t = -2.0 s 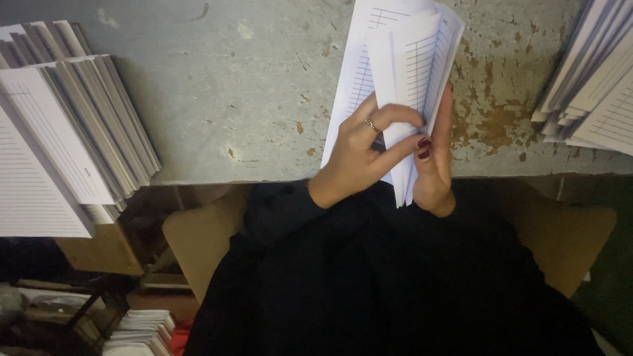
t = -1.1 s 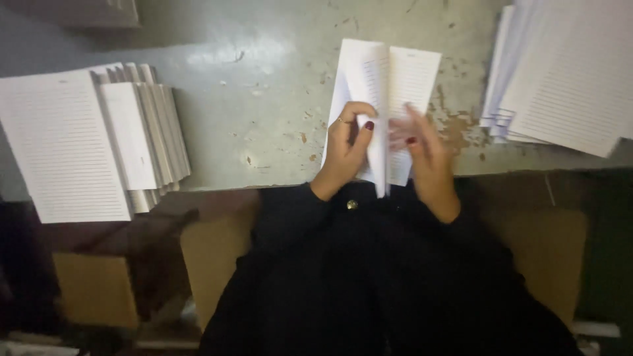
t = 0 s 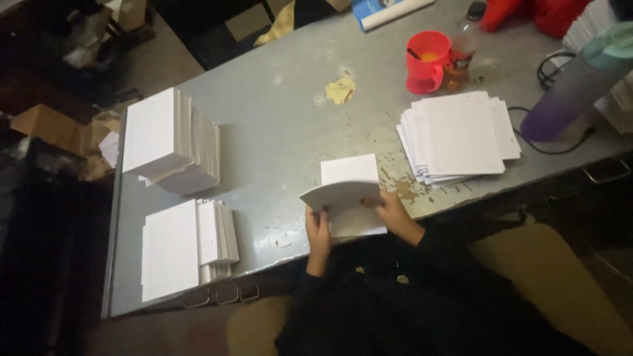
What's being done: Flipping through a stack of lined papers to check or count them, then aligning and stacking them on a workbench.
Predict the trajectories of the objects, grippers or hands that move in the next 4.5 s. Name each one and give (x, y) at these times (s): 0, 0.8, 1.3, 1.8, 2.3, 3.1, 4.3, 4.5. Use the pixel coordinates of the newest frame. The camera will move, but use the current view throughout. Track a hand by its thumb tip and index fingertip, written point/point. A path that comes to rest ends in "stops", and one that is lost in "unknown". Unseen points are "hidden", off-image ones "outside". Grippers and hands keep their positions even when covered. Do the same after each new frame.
bundle of lined paper sheets: (342, 201) (451, 135) (465, 134) (457, 132) stops
thin bundle of lined paper sheets: (351, 172) (351, 172) (351, 172) (365, 214) (327, 196) (330, 196) (374, 224) (368, 226)
thick bundle of lined paper sheets: (150, 129) (150, 129) (150, 129) (150, 129) (145, 131) (147, 134) (216, 161) (215, 166)
left hand: (324, 210)/(318, 197) (349, 207)/(338, 190) (351, 209)/(343, 192) (337, 213)/(334, 200) (184, 142)/(162, 161) (163, 156)/(164, 153) (173, 161)/(170, 157) (171, 167)/(169, 161)
right hand: (368, 206)/(361, 199) (440, 153)/(443, 147) (453, 159)/(445, 164) (392, 222)/(395, 218) (354, 198)/(357, 179) (354, 196)/(356, 178) (379, 197)/(380, 194) (384, 205)/(382, 211)

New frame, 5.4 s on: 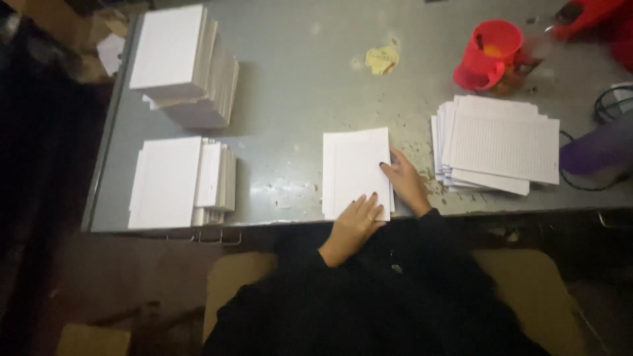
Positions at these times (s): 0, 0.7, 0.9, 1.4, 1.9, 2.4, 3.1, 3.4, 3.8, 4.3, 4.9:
thin bundle of lined paper sheets: (390, 183) (352, 146) (352, 146) (352, 146) (349, 140) (350, 144) (378, 160) (340, 133) hidden hidden hidden
thick bundle of lined paper sheets: (356, 174) (364, 194) (363, 196) (355, 207) (353, 183) (356, 188) (382, 208) (358, 187) (360, 174) (359, 164) (358, 176)
left hand: (385, 222)/(382, 205) (344, 218)/(338, 194) (305, 204)/(309, 214) (313, 204)/(341, 215) (336, 191)/(321, 175) (338, 193)/(322, 174) (330, 205)/(326, 207) (334, 182)/(332, 176) (335, 179)/(333, 165) (336, 179)/(325, 152) (340, 177)/(335, 164)
right hand: (380, 164)/(389, 148) (394, 220)/(400, 232) (387, 223)/(383, 223) (385, 230)/(388, 210) (378, 206)/(387, 185) (394, 212)/(397, 226) (397, 221)/(406, 211) (382, 201)/(387, 188) (382, 181)/(384, 170) (368, 180)/(392, 150) (382, 178)/(399, 149)

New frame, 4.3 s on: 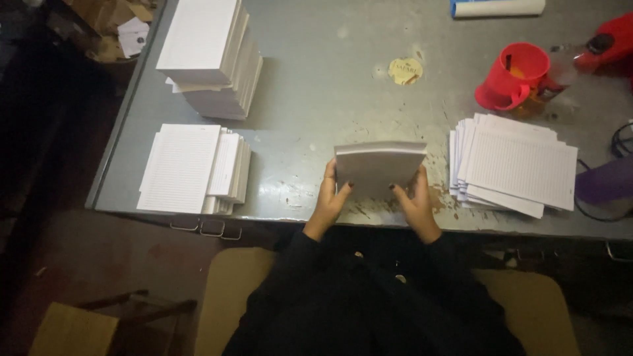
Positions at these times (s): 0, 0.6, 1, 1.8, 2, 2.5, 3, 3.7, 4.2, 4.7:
thick bundle of lined paper sheets: (380, 168) (377, 181) (367, 182) (377, 176) (377, 176) (380, 175) (377, 176) (381, 176) stops
left hand: (355, 182)/(345, 154) (357, 181)/(353, 168) (356, 180)/(351, 165) (348, 180)/(347, 166) (345, 185)/(346, 173) (339, 182)/(349, 172) (334, 180)/(348, 171) (341, 182)/(348, 179) (343, 184)/(347, 190) (342, 183)/(346, 189)
right hand: (386, 185)/(412, 157) (405, 184)/(426, 154) (379, 188)/(376, 160) (391, 197)/(415, 170) (395, 191)/(394, 183) (389, 189)/(402, 173) (397, 187)/(399, 175) (401, 190)/(398, 183) (406, 196)/(404, 192) (405, 197)/(399, 187)

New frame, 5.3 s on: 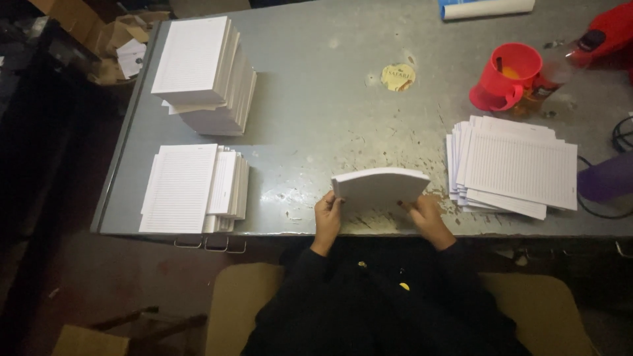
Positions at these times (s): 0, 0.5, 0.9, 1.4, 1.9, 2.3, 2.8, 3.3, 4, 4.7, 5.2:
thick bundle of lined paper sheets: (380, 187) (379, 190) (378, 187) (377, 187) (375, 173) (379, 183) (378, 184) (367, 185) (370, 179) (375, 174) (380, 176)
left hand: (344, 195)/(348, 198) (340, 195)/(345, 192) (341, 196)/(345, 194) (342, 197)/(344, 190) (354, 179)/(341, 169) (376, 187)/(377, 175) (375, 187)/(377, 177) (374, 192)/(377, 181) (374, 171)/(378, 168) (388, 181)/(385, 170) (391, 177)/(387, 167)
right hand: (407, 206)/(399, 196) (402, 203)/(400, 191) (404, 193)/(405, 184) (407, 193)/(406, 184) (394, 196)/(401, 180) (389, 200)/(400, 196) (387, 196)/(400, 202) (392, 195)/(397, 171) (395, 162)/(398, 156) (381, 196)/(405, 171) (392, 211)/(408, 186)

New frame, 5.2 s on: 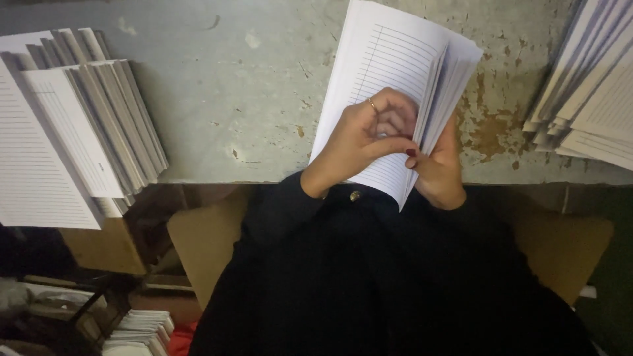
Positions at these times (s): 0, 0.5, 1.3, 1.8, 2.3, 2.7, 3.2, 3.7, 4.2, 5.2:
left hand: (419, 147)/(414, 115) (421, 148)/(416, 120) (415, 133)/(423, 129) (417, 135)/(420, 126) (419, 138)/(421, 128) (407, 132)/(413, 114) (424, 141)/(429, 124) (422, 140)/(424, 125) (420, 136)/(425, 123) (423, 140)/(428, 118)

